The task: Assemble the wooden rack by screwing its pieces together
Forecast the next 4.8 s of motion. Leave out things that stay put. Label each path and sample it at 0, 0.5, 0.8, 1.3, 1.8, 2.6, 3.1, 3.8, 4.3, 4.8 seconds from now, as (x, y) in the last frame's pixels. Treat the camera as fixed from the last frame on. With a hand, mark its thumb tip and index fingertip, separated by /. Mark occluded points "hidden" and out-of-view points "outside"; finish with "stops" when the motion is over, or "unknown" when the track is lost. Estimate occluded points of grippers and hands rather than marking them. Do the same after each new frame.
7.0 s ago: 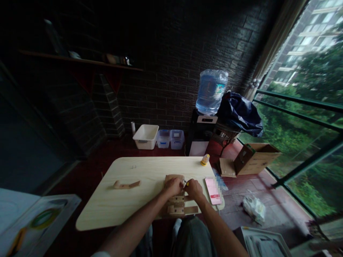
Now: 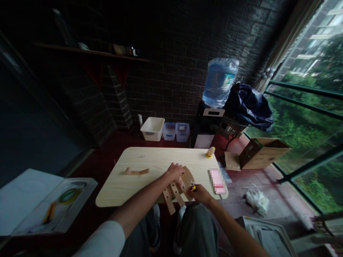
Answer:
yellow and black screwdriver: hidden (189, 190) (195, 184) (192, 181) (191, 178) (194, 183) (185, 184) (183, 185) (184, 188) hidden
left hand: (181, 189)/(184, 176) (179, 183)/(179, 172) (175, 178)/(175, 173) (176, 188)/(178, 187) (178, 188)/(180, 187) (179, 191)/(181, 189) (180, 193)/(181, 191) stops

